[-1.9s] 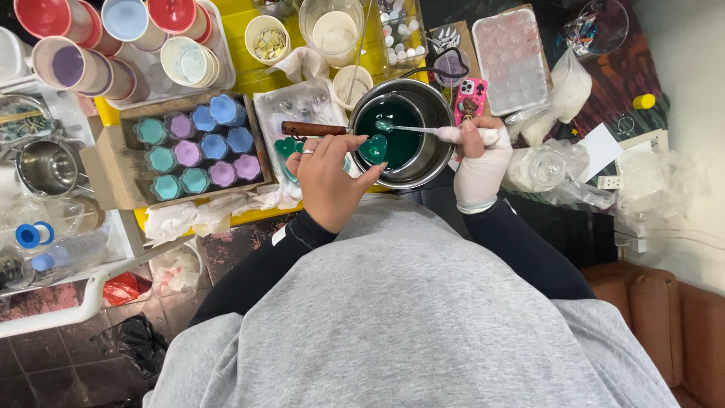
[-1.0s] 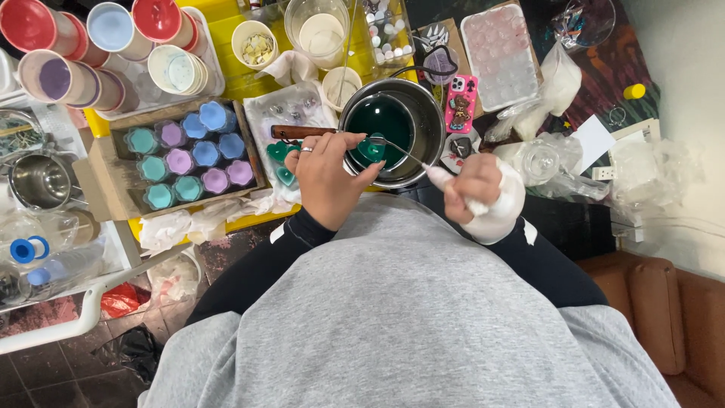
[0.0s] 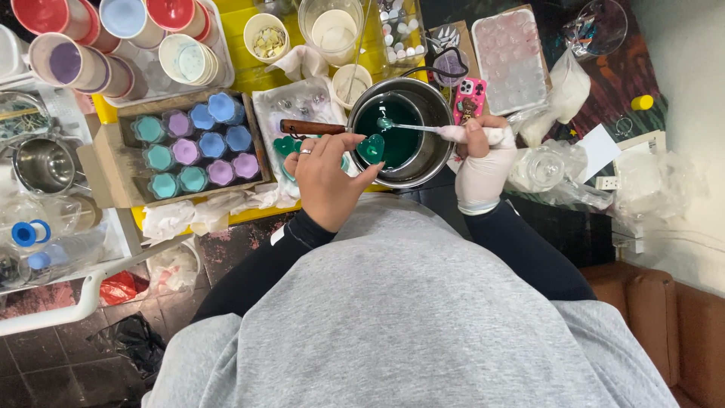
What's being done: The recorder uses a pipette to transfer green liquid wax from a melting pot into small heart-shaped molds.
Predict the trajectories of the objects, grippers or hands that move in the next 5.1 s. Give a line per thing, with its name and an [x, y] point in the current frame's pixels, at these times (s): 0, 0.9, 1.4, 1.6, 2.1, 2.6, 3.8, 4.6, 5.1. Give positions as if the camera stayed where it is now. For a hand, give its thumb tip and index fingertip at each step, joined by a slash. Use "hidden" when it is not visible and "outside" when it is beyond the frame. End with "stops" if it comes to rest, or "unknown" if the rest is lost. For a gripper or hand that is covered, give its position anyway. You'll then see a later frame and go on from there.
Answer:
long metal spoon with pink and white handle: [443, 131] [441, 174] [457, 139] [439, 140] [453, 135] [452, 161] [434, 141] [462, 136] [443, 174]
right hand: [474, 124]/[473, 125] [455, 183]/[470, 192] [487, 146]/[489, 147] [462, 140]/[464, 139] [487, 127]/[486, 131] [481, 168]/[484, 167] [457, 140]/[460, 137] [503, 132]/[507, 129] [458, 185]/[470, 189]

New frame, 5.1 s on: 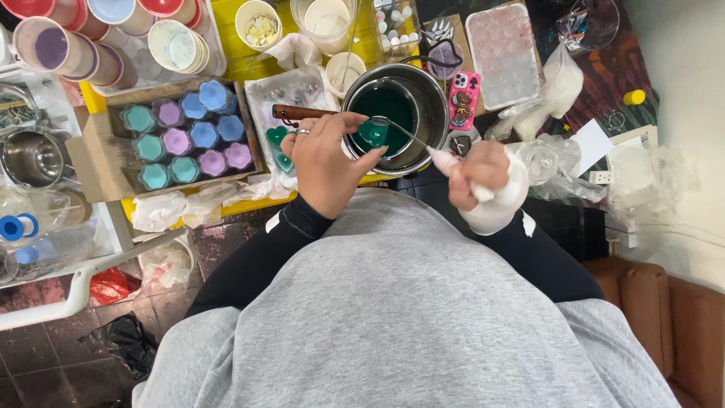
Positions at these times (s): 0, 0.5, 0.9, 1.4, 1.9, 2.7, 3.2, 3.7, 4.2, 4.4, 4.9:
long metal spoon with pink and white handle: [437, 155] [454, 127] [427, 123] [452, 117] [441, 149] [453, 130] [429, 122] [452, 118] [435, 151] [434, 161] [443, 152]
right hand: [453, 166]/[465, 169] [487, 136]/[491, 135] [453, 117]/[454, 116] [489, 110]/[490, 110] [463, 161]/[471, 161] [479, 139]/[484, 141] [457, 114]/[457, 113] [488, 110]/[490, 112] [456, 164]/[468, 167] [449, 177]/[459, 181] [462, 169]/[472, 170]

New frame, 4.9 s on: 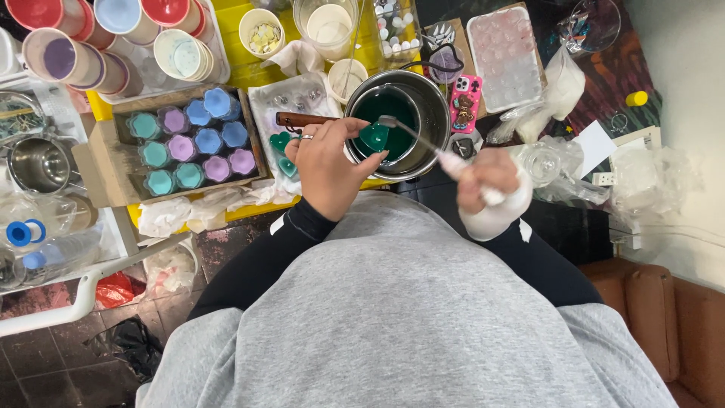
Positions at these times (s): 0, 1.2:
long metal spoon with pink and white handle: [444, 158] [454, 126]
right hand: [463, 174]/[473, 175] [494, 119]/[495, 123]

